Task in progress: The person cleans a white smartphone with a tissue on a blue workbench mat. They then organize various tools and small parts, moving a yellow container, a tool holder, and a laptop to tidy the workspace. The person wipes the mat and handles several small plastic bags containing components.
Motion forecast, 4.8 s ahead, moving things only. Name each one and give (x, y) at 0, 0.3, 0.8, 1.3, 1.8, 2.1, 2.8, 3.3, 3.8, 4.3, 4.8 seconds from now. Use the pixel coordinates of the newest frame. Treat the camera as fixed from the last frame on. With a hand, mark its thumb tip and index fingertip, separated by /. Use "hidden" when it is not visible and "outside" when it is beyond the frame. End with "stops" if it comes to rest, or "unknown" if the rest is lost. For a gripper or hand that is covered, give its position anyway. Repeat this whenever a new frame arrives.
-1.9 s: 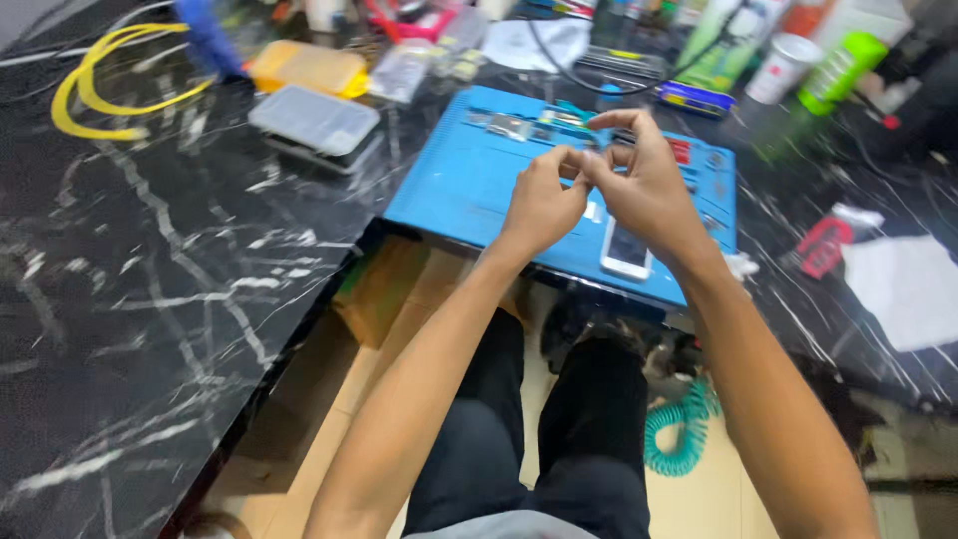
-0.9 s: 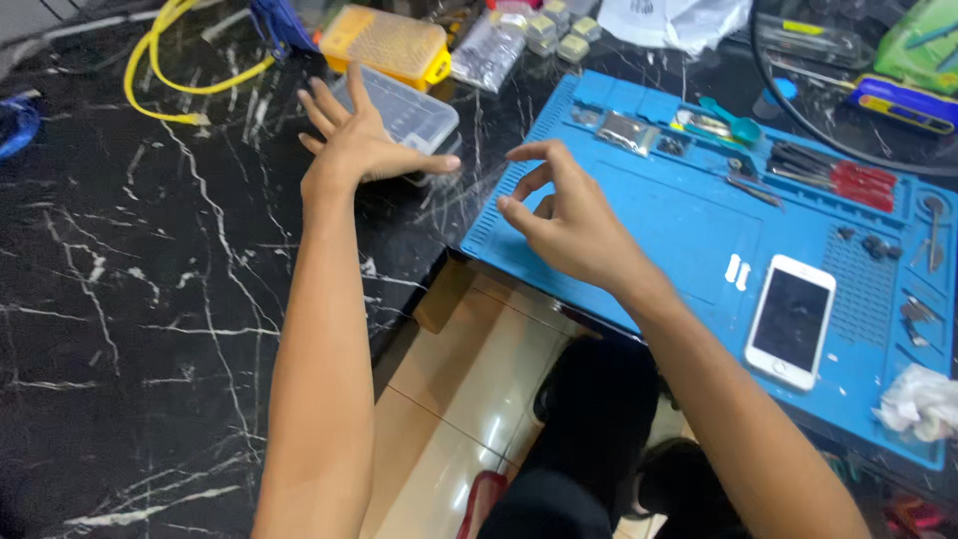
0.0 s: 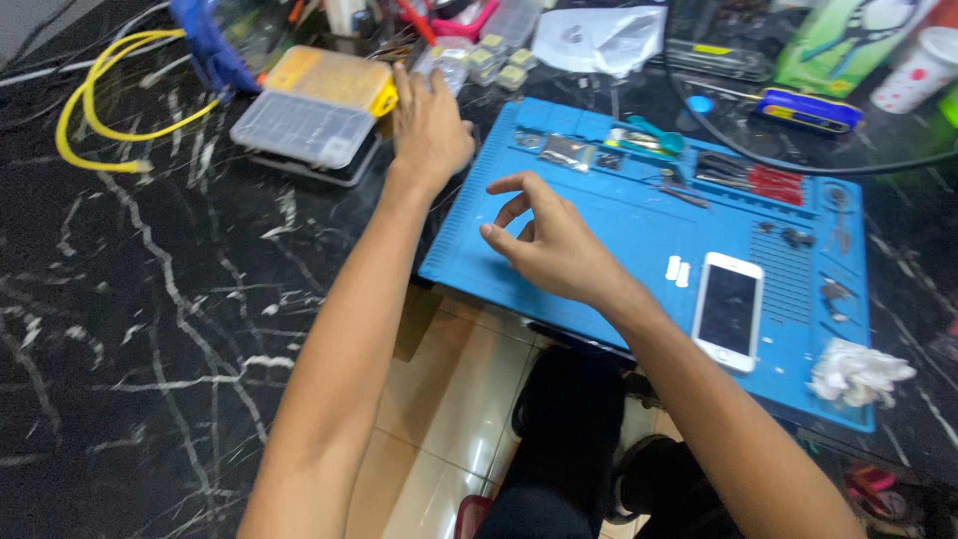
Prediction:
clear plastic bag with phone part: (445, 66) (448, 69) (438, 128) (577, 207) (671, 253) (703, 265) (673, 281) stops
crumpled white tissue: (859, 373) (859, 373) (859, 373) (859, 373) (859, 373) (832, 362) outside (893, 381) (864, 378) (886, 384) (898, 397)
left hand: (471, 131)/(433, 66) (458, 105)/(424, 84) (452, 156)/(387, 110) (579, 247)/(514, 174) (692, 311)/(639, 234) (707, 324)/(678, 250) (858, 397)/(851, 323) (806, 334)/(849, 312) (829, 326)/(822, 317) (837, 314)/(835, 317) (840, 330)/(838, 317)
right hand: (483, 228)/(488, 196) (553, 232)/(551, 195) (634, 223)/(632, 182) (746, 247)/(755, 209) (748, 339)/(775, 288) (832, 384)/(843, 347) outside (897, 401)/(910, 371) (871, 397)/(878, 374) (874, 400)/(911, 350) outside

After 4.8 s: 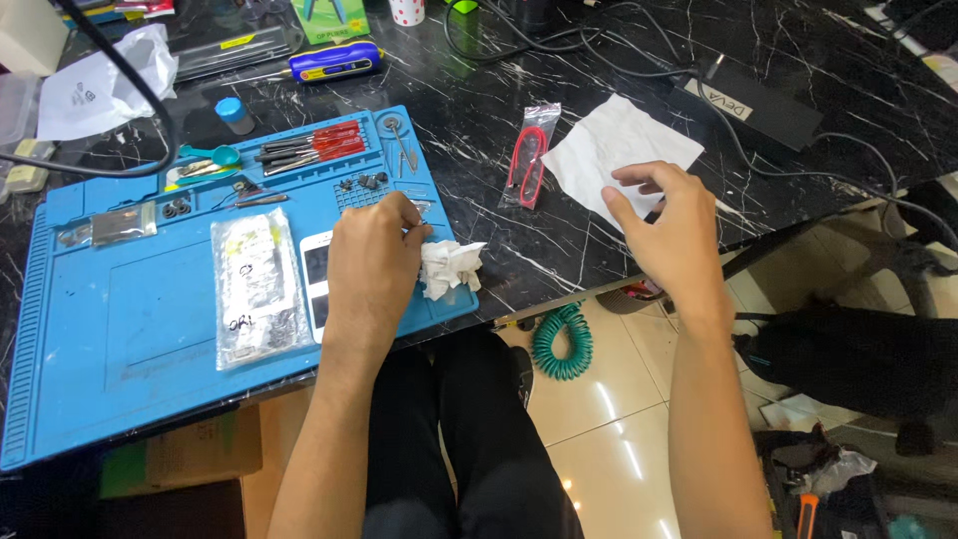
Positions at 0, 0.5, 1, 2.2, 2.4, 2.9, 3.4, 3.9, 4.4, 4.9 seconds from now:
left hand: (425, 233)/(415, 225) (408, 222)/(404, 220) (399, 215)/(414, 206) (416, 213)/(410, 219) (428, 211)/(409, 223) (418, 218)/(415, 206) (407, 208)/(414, 196) (404, 206)/(412, 191) (371, 264)/(385, 248) (424, 222)/(431, 200)
right hand: (601, 192)/(611, 179) (508, 213)/(509, 201) (412, 214)/(404, 197) (430, 221)/(425, 219) (437, 222)/(432, 220) (428, 210)/(419, 211) (431, 216)/(420, 206) (437, 194)/(420, 191) (416, 220)/(411, 204) (505, 207)/(497, 180)

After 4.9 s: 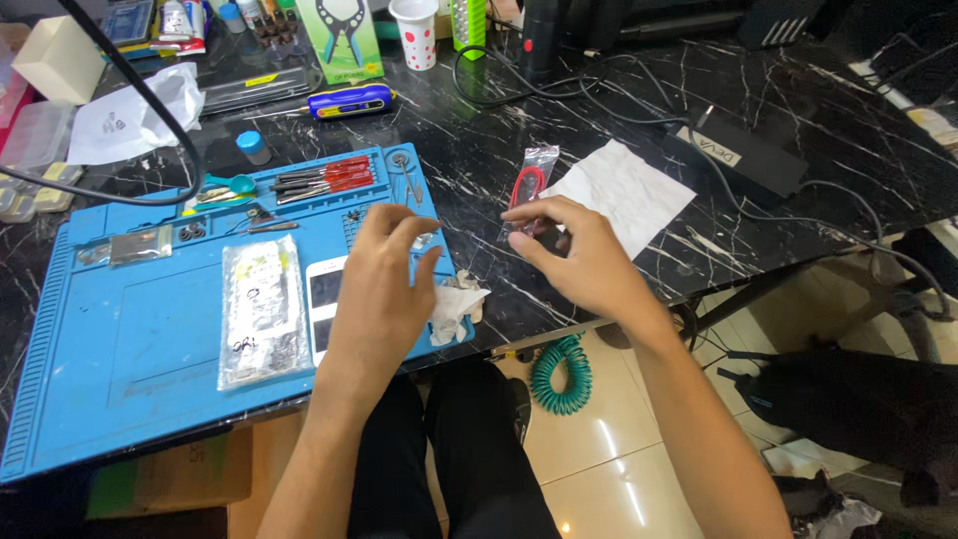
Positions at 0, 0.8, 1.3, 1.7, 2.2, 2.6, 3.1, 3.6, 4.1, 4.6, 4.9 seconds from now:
black power adapter with cable: (741, 157) (741, 157) (743, 142) (755, 134) (823, 133) (829, 125) (826, 119) (826, 119) (826, 119) (826, 119) hidden
left hand: (430, 251)/(438, 230) (498, 116)/(480, 38) (536, 129)/(496, 105) (620, 117)/(587, 119) (735, 112)/(685, 106) (779, 127)/(734, 119) (581, 107)/(579, 97) (346, 139)/(344, 89) (342, 104)/(336, 75) (403, 155)/(403, 116) (375, 232)/(387, 194)
right hand: (507, 239)/(501, 214) (668, 156)/(735, 94) (697, 135)/(752, 96) (709, 128)/(765, 98) (787, 133)/(829, 107) (790, 135)/(835, 97) (659, 87)/(668, 58) (434, 149)/(431, 135) (430, 143)/(427, 130) (511, 127)/(542, 163) (507, 195)/(485, 144)

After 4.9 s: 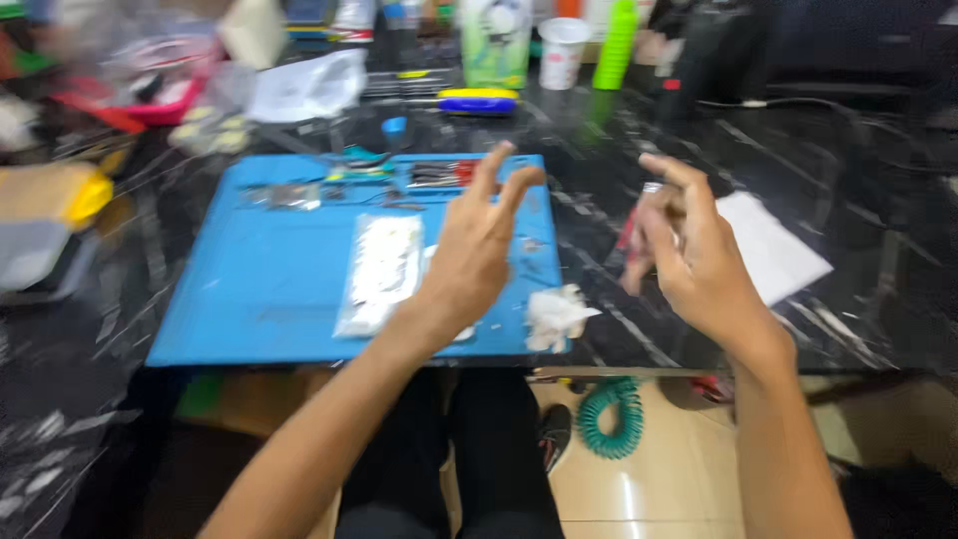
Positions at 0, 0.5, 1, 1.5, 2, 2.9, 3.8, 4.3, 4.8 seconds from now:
left hand: (505, 226)/(529, 193) (274, 333)/(267, 316) outside outside unknown
right hand: (647, 219)/(637, 167) (322, 355)/(307, 335) outside outside outside unknown

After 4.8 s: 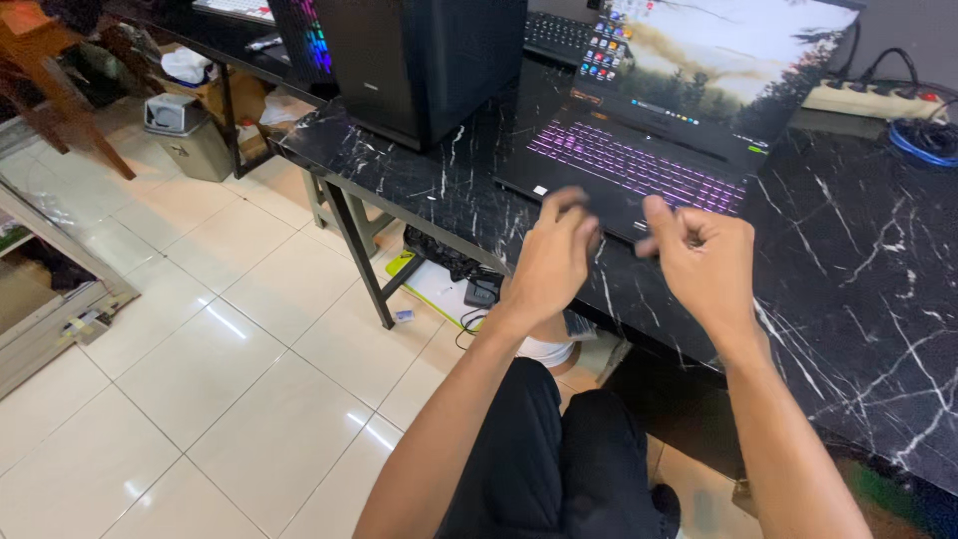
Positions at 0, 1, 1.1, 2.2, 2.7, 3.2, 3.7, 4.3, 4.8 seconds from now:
yellow screwdriver bit case: outside outside outside outside outside outside outside outside (917, 274)
clear gray plastic case: outside outside outside outside outside outside outside outside (834, 263)
left hand: (585, 233)/(603, 216) (635, 245)/(631, 232) (639, 238)/(630, 259) outside outside outside outside outside (908, 223)/(898, 217)
right hand: (643, 200)/(654, 258) (679, 243)/(681, 223) (687, 243)/(687, 237) outside outside outside outside outside (901, 287)/outside

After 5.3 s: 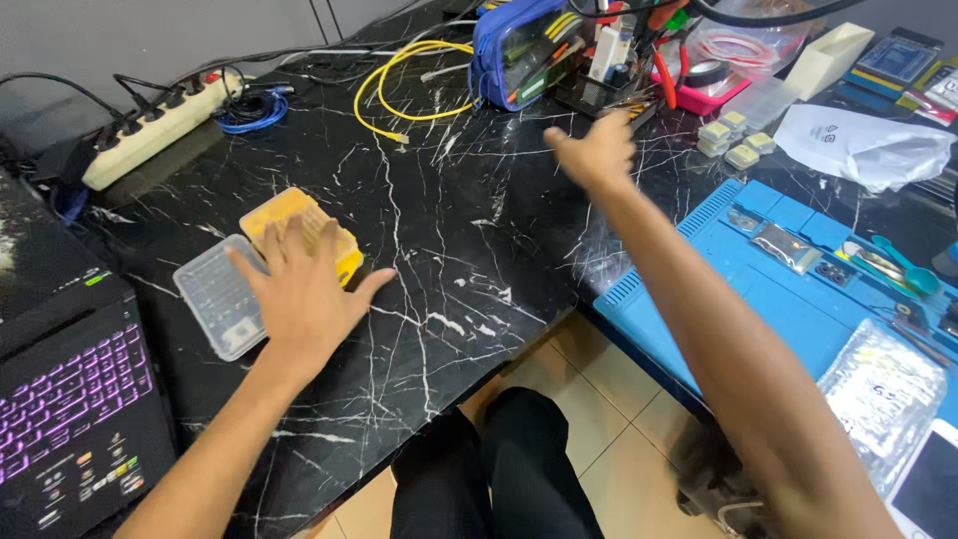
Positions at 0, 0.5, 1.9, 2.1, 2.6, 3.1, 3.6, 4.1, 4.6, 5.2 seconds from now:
yellow screwdriver bit case: (302, 235) (293, 209) (300, 225) stops
black tool holder with tools: (611, 78) (617, 78) (617, 122) (613, 149) (505, 215) (381, 289) (276, 348) stops
left hand: (392, 273)/(333, 224) (398, 233)/(328, 191) (617, 167)/(574, 113) (608, 199)/(566, 142) (521, 270)/(461, 209) (414, 362)/(334, 302) (338, 401)/(225, 334) (489, 403)/(376, 377) (633, 316)/(627, 268) (525, 151)/(500, 110)
right hand: (548, 133)/(603, 121) (608, 82)/(696, 60) (588, 146)/(662, 112) (580, 178)/(659, 143) (478, 252)/(555, 201) (382, 345)/(417, 242) (290, 416)/(287, 307) (528, 307)/(529, 294) (656, 298)/(658, 281) (543, 186)/(574, 169)

